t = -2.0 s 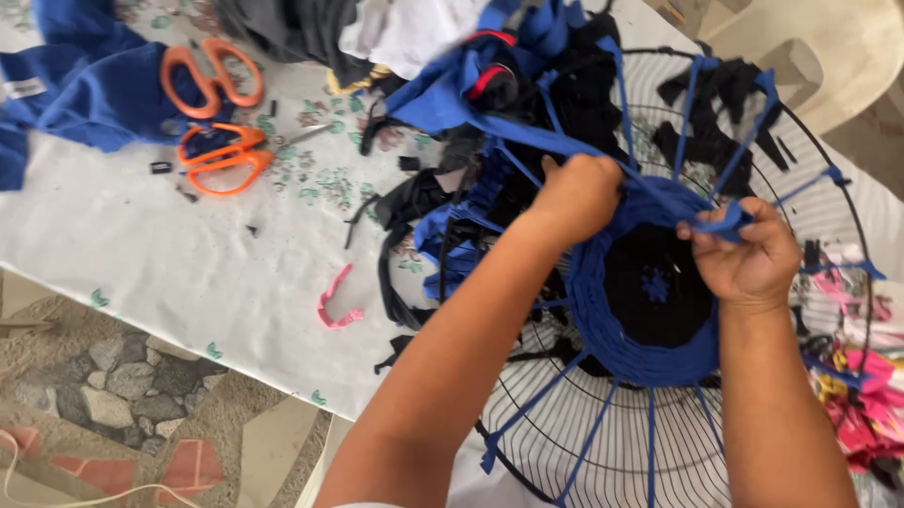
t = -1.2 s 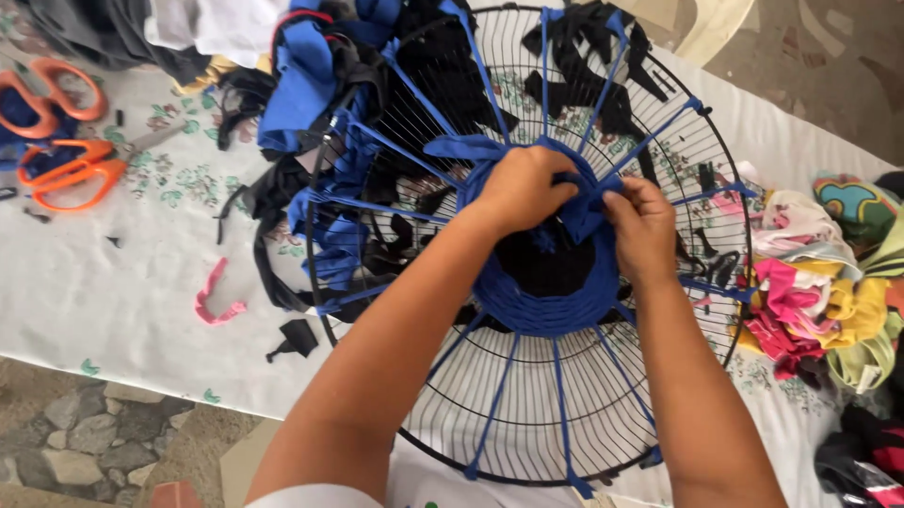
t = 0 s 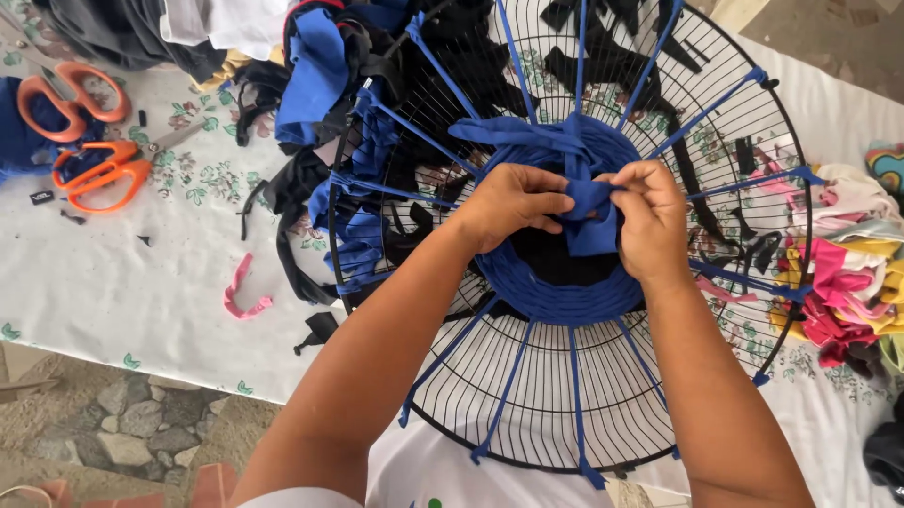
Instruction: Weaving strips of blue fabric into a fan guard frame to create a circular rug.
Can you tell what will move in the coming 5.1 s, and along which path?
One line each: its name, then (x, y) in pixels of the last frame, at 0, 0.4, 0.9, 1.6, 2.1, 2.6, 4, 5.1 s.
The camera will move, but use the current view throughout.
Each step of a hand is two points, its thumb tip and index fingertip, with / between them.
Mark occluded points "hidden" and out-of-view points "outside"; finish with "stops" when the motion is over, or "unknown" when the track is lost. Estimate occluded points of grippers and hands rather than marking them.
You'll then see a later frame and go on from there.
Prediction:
long blue fabric strip: (585, 198) (572, 197) (569, 197) (569, 197) (579, 193) (569, 181) (575, 194) (573, 189)
left hand: (570, 200)/(574, 193) (564, 192)/(561, 204) (557, 213)/(558, 204) (562, 208)/(566, 200) (566, 203)/(572, 196) (558, 181)/(562, 155) (562, 200)/(567, 187) (565, 197)/(560, 172)
right hand: (615, 193)/(618, 182) (571, 210)/(584, 184) (578, 204)/(579, 196) (575, 210)/(573, 211) (588, 205)/(588, 204) (577, 216)/(584, 211) (584, 197)/(584, 192) (575, 197)/(584, 189)

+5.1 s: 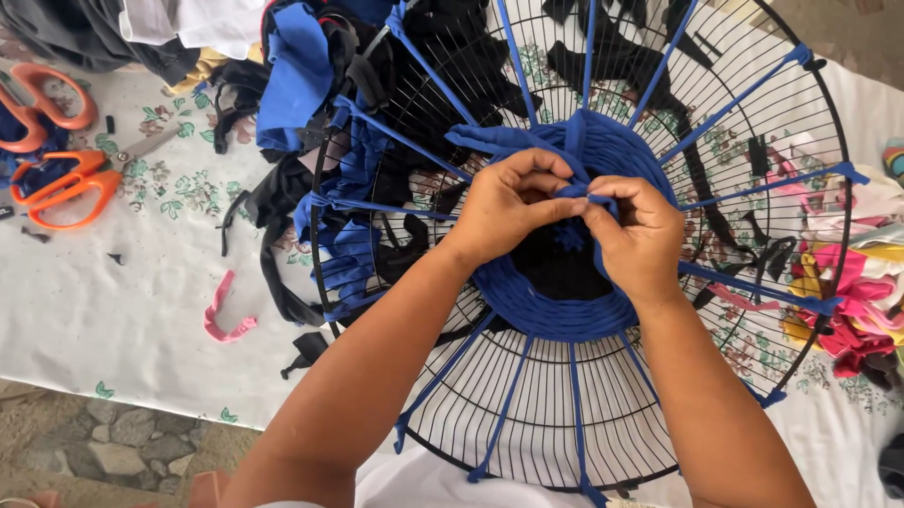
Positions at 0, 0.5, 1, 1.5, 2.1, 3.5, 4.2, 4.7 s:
left hand: (574, 202)/(568, 176) (575, 200)/(578, 190) (576, 198)/(575, 195) (574, 200)/(579, 191) (574, 207)/(579, 193) (571, 180)/(576, 182) (565, 174)/(570, 180) (570, 188)/(574, 189)

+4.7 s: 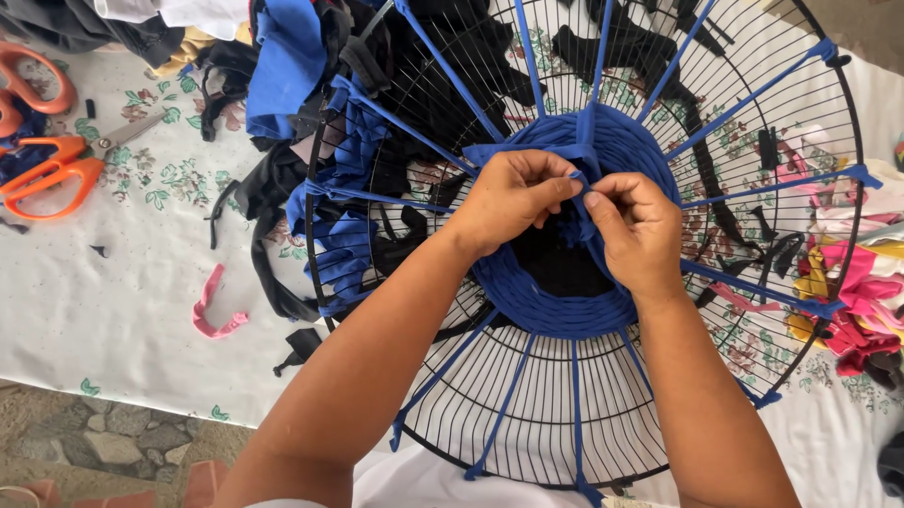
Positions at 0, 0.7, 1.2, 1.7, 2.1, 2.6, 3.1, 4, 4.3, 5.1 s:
long blue fabric strip: (582, 195) (600, 235) (592, 243) (592, 225) (589, 227) (591, 233) (592, 233) (604, 194) (583, 181) (625, 160)
left hand: (575, 183)/(579, 184) (588, 210)/(589, 204) (576, 242)/(575, 228) (574, 182)/(576, 185) (573, 189)/(575, 190) (575, 200)/(579, 198) (569, 178)/(581, 174) (602, 112)/(598, 120) outside (563, 134)/(607, 78)
right hand: (591, 197)/(592, 195) (626, 169)/(622, 164) (504, 159)/(503, 146) (597, 203)/(594, 198) (593, 199)/(590, 192) (591, 205)/(587, 196) (592, 194)/(590, 184) (621, 157)/(623, 146) (614, 204)/(613, 190) (654, 178)/(653, 169)

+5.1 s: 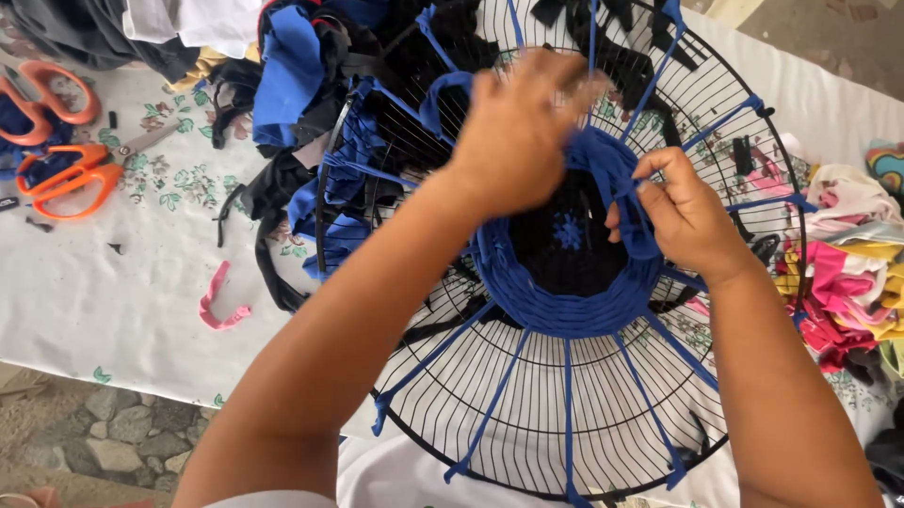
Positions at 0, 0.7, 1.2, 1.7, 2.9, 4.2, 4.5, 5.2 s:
long blue fabric strip: (610, 169) (611, 170) (600, 109) (600, 169) (600, 142) (602, 141) (594, 137) (607, 153)
left hand: (551, 144)/(592, 93) (597, 166)/(624, 115) (535, 53)/(529, 49) (602, 142)/(600, 133) (588, 115)/(589, 118) (607, 176)/(598, 132) (598, 164)/(591, 172) (577, 171)/(593, 152)
right hand: (638, 187)/(636, 179) (629, 165)/(623, 151) (638, 132)/(640, 124) (605, 148)/(606, 143) (614, 132)/(630, 135) (613, 118)/(618, 112) (649, 124)/(670, 102) (641, 129)/(636, 145)

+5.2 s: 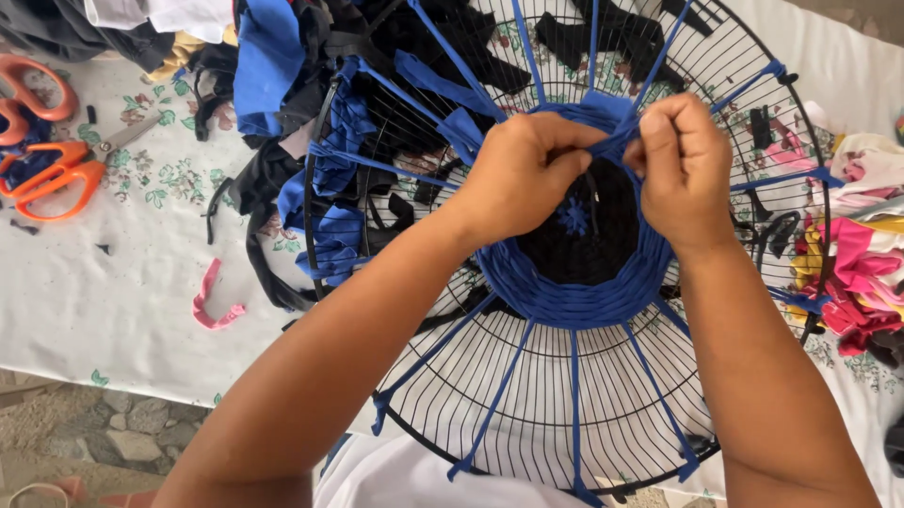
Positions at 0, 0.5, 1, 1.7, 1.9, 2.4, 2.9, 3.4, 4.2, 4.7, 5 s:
black wire fan guard with woven rug: (572, 216) (572, 216) (572, 216) (572, 216) (572, 216) (572, 216) (572, 216) (572, 216) (572, 216) (573, 227) (579, 240)
long blue fabric strip: (614, 138) (600, 133) (591, 139) (581, 132) (583, 133) (584, 138) (577, 132) (583, 151) (560, 173) (454, 99) (447, 114)
left hand: (581, 160)/(599, 138) (582, 144)/(593, 152) (571, 130)/(570, 156) (574, 122)/(575, 127) (572, 130)/(571, 142) (569, 124)/(578, 125) (556, 132)/(563, 79) (556, 180)/(546, 177) (529, 188)/(521, 183) (593, 101)/(573, 72) (550, 132)/(537, 118)
right hand: (651, 111)/(646, 128) (619, 132)/(617, 140) (615, 156)/(610, 119) (590, 146)/(602, 134) (585, 160)/(600, 149) (604, 146)/(593, 116) (603, 143)/(595, 131) (623, 68)/(634, 115) (684, 55)/(660, 90) (649, 95)/(647, 101) (628, 99)/(627, 92)

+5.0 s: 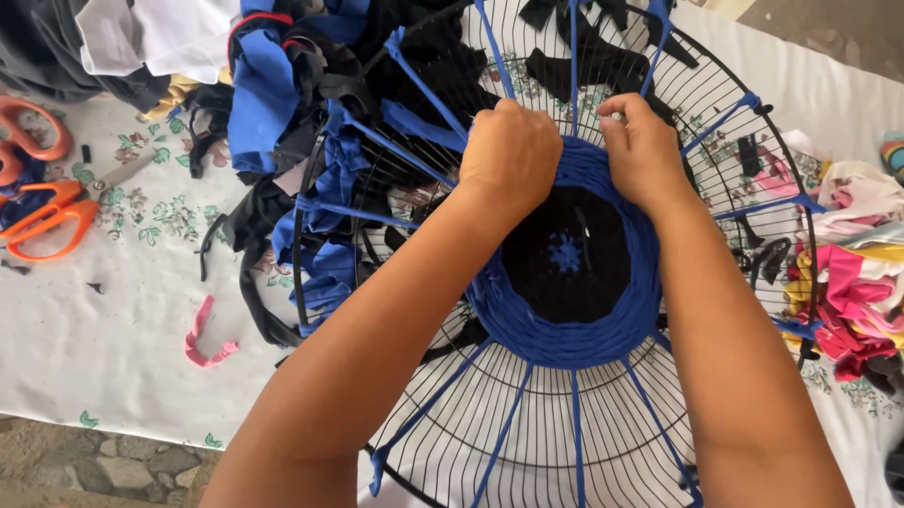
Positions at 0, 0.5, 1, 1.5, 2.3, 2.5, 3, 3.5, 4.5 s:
black wire fan guard with woven rug: (565, 253) (612, 248) (633, 266) (626, 252) (616, 265) (617, 264) (618, 260) (628, 267) (628, 267)
long blue fabric strip: (435, 134) (492, 112) (458, 153) (479, 134) (466, 131) (466, 131) (466, 131) (525, 161) (563, 161)
left hand: (535, 150)/(522, 137) (585, 172)/(574, 171) (568, 181)/(539, 186) (621, 167)/(595, 146) (595, 147)/(557, 165) (595, 145)/(558, 164) (585, 109)/(568, 106) (553, 74)/(558, 75) (530, 144)/(524, 144)
right hand: (607, 119)/(606, 111) (671, 121)/(670, 100) (666, 128)/(667, 125) (694, 155)/(694, 159) (684, 150)/(687, 176) (693, 141)/(686, 176) (692, 142)/(710, 130) (512, 217)/(504, 194) (549, 186)/(559, 159)

